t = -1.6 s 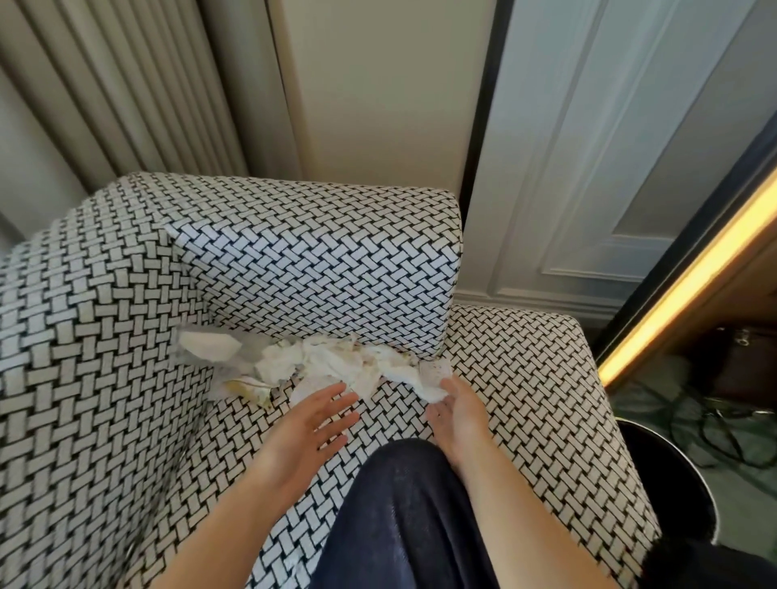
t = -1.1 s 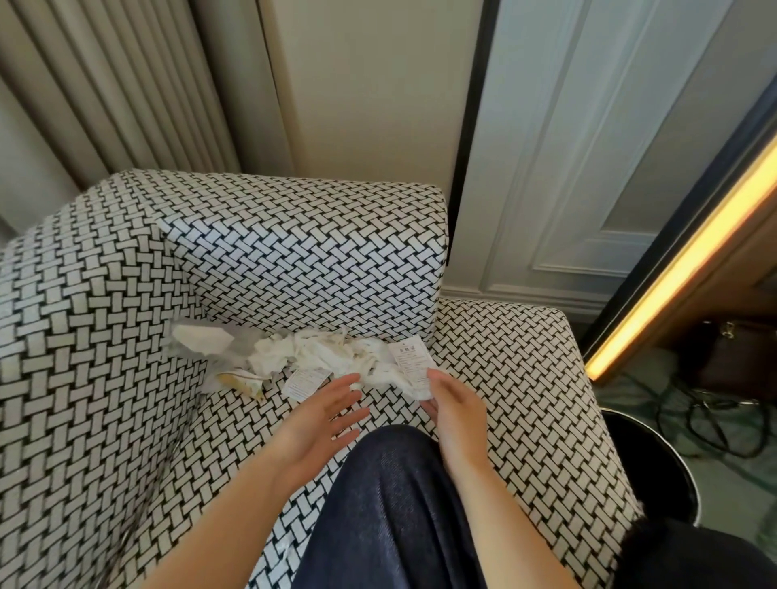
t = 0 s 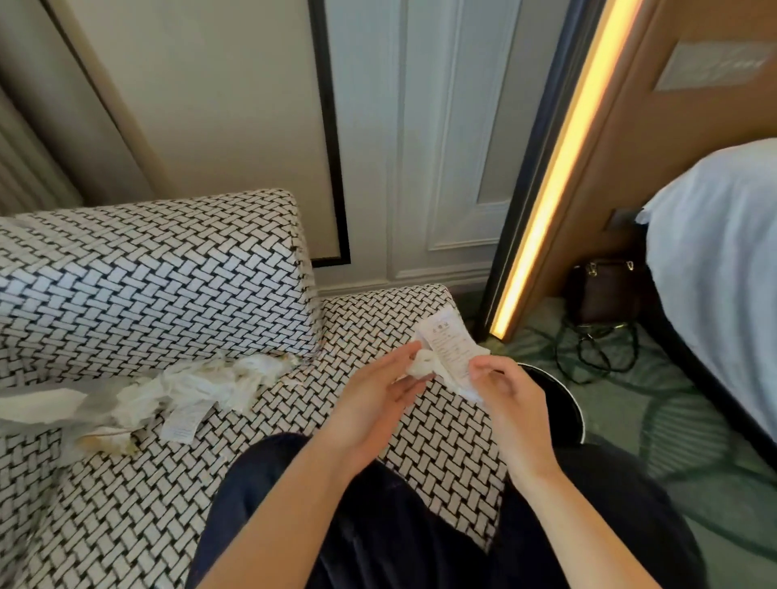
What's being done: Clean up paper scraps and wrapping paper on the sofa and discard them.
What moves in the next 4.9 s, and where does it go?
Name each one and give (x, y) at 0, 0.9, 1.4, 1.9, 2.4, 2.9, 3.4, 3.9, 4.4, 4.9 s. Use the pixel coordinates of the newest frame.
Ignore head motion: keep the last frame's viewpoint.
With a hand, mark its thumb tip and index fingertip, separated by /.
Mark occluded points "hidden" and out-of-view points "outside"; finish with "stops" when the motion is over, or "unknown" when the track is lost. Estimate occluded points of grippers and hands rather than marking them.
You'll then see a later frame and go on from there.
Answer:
long white receipt: (453, 346) (536, 371) (529, 401) hidden hidden hidden hidden hidden hidden hidden
white paper tag with gold logo: (421, 363) (458, 365) (457, 364) (472, 381) (500, 364) (534, 360) (510, 408) hidden hidden hidden
left hand: (415, 359)/(430, 345) (431, 374)/(443, 369) (432, 375)/(440, 367) (439, 382)/(457, 375) (439, 380)/(451, 368) (435, 380)/(451, 370) (436, 382)/(450, 375) (417, 363)/(437, 351) (241, 368)/(278, 351) (131, 432)/(149, 422)
right hand: (470, 366)/(463, 360) (542, 385)/(540, 377) (561, 370)/(554, 385) (493, 390)/(495, 376) (513, 382)/(522, 373) (541, 384)/(554, 380) (549, 387)/(545, 387) (530, 386)/(522, 378) (386, 317)/(376, 315) (209, 373)/(203, 378)

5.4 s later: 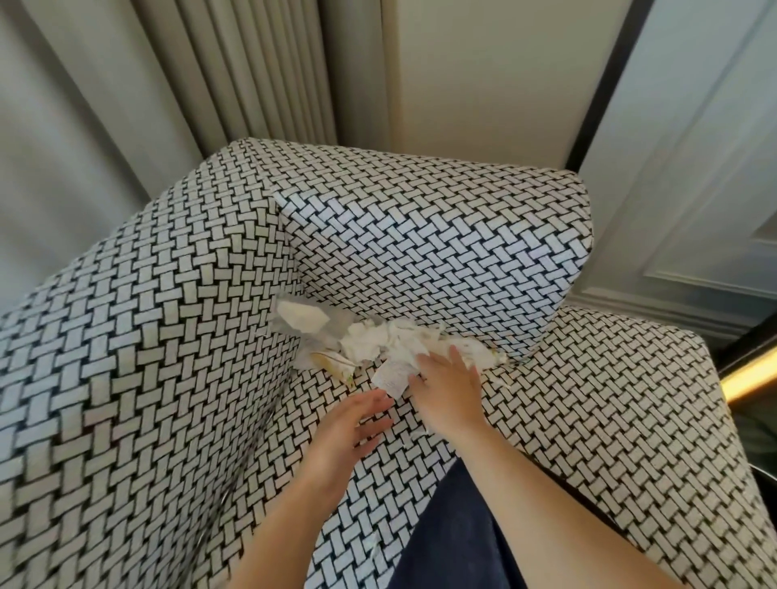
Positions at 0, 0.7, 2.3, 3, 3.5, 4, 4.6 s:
small crumpled white tissue: hidden (464, 334) (628, 436) outside hidden hidden hidden
translucent wrapper with white patch: (303, 317) (303, 317) (509, 316) outside outside hidden hidden
left hand: (374, 396)/(386, 388) (359, 384)/(360, 360) (461, 331)/(493, 300) outside outside outside (702, 395)/(713, 393)
right hand: (413, 367)/(417, 345) (470, 334)/(464, 335) (662, 454)/(643, 439) outside unknown

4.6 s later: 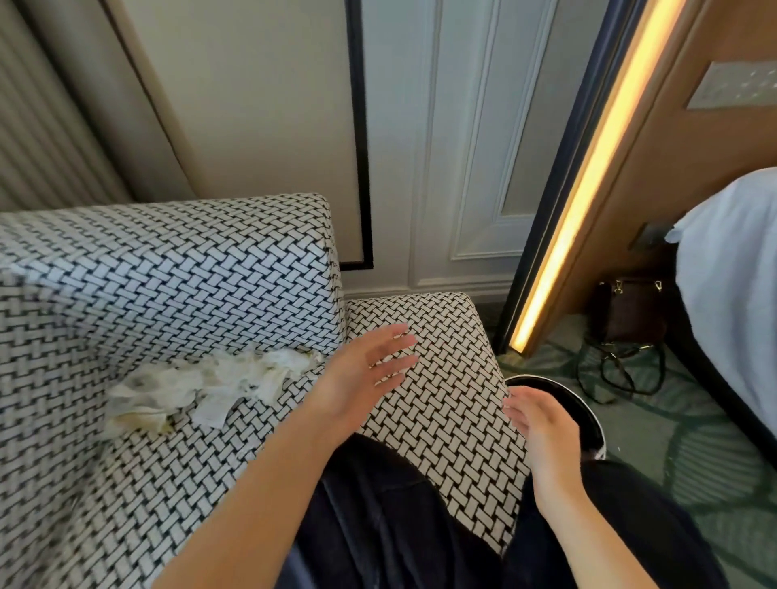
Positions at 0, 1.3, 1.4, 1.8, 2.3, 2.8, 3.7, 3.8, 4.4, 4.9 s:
torn crumpled white tissue: hidden hidden hidden hidden hidden hidden (237, 405) (237, 408) (230, 411) (239, 366)
crumpled wrapper with pink and yellow print: hidden hidden hidden hidden (288, 361) (288, 361) (260, 363) (261, 360) stops
left hand: (395, 330)/(411, 327) (166, 410)/(189, 397) (168, 413)/(189, 398) (151, 410)/(164, 394) (212, 368)/(208, 345) (253, 386)/(247, 367) (210, 411)/(223, 375) (206, 413)/(212, 381) (184, 417)/(199, 408) (161, 435)/(176, 416)
right hand: (514, 397)/(505, 387) (262, 386)/(269, 356) (259, 379)/(262, 359) (257, 372)/(255, 349) (253, 382)/(269, 358) (250, 399)/(270, 367) (248, 389)/(240, 384) (250, 386)/(245, 378) (215, 439)/(228, 375) (239, 367)/(237, 362)

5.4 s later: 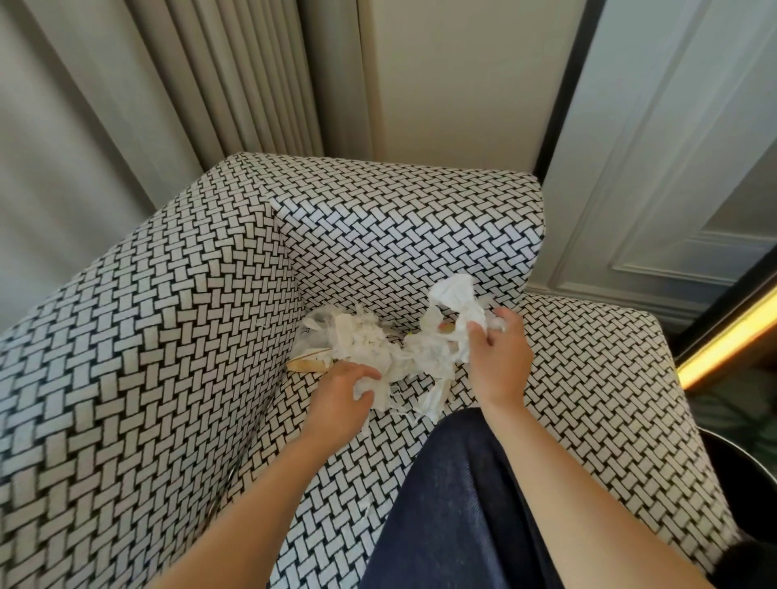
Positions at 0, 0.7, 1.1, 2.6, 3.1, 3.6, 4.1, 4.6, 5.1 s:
torn crumpled white tissue: (459, 304) (486, 352) (537, 359) hidden outside hidden hidden hidden hidden
white tissue scrap: (369, 390) (378, 412) (393, 398) outside outside hidden hidden hidden hidden
left hand: (368, 388)/(381, 373) (379, 433)/(379, 405) (402, 401)/(407, 386) outside (764, 474)/(768, 457) (770, 479)/(775, 468) (688, 419)/(700, 411) (490, 356)/(503, 351) (373, 385)/(387, 380)
right hand: (479, 320)/(494, 305) (509, 358)/(509, 352) (543, 376)/(549, 366) unknown

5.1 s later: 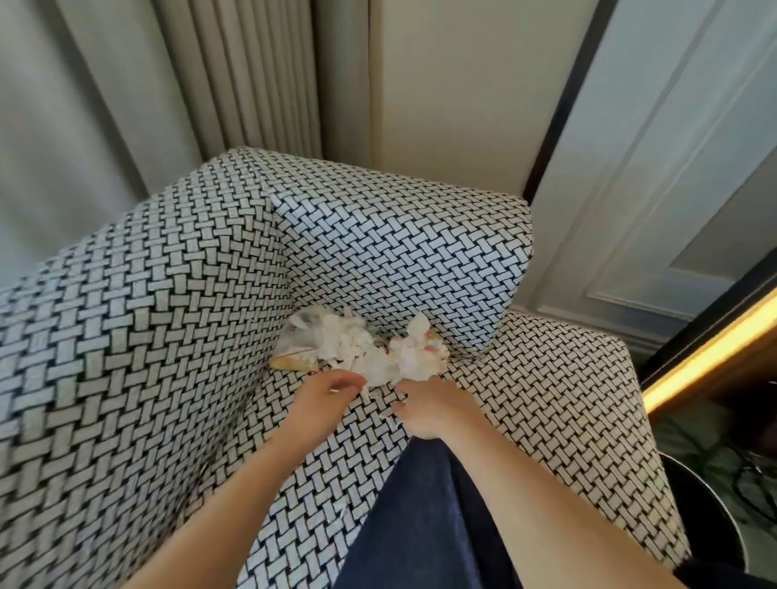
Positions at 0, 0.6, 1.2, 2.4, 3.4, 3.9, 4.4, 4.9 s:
white tissue strip: (411, 394) (408, 392) (431, 365) (414, 359) (529, 408) (654, 461) (722, 487) (725, 490)
small cream paper scrap: hidden hidden hidden (338, 358) (455, 351) (611, 431) (723, 465) hidden
left hand: (356, 387)/(370, 382) (353, 404)/(368, 395) (361, 399)/(372, 379) (346, 365)/(347, 342) (440, 337)/(454, 320) (603, 416)/(615, 398) (713, 454)/(707, 429) (698, 459)/(691, 446)
right hand: (400, 401)/(399, 388) (384, 417)/(406, 428) (417, 367)/(414, 362) (417, 363)/(405, 344) (561, 403)/(567, 394) (697, 477)/(690, 473) (749, 525)/(752, 516) outside/(737, 506)

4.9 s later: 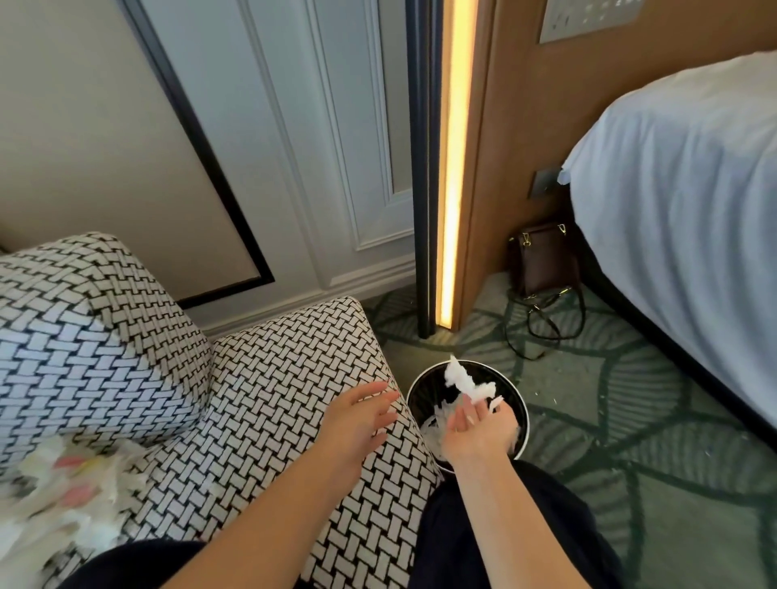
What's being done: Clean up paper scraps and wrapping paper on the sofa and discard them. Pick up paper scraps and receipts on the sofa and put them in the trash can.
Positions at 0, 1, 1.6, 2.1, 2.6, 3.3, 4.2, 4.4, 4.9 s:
large crumpled white tissue: hidden hidden hidden hidden outside outside outside (20, 486) (14, 493)
left hand: (394, 398)/(392, 385) (341, 443)/(351, 422) (341, 431)/(351, 411) (14, 489)/(37, 457) outside outside outside/(92, 521) (108, 569)/(121, 506) outside/(79, 579)
right hand: (494, 399)/(472, 393) (464, 393)/(454, 391) (447, 382)/(427, 375) (192, 440)/(179, 434) outside outside (56, 458)/(72, 450) (76, 451)/(90, 444) (72, 452)/(84, 444)

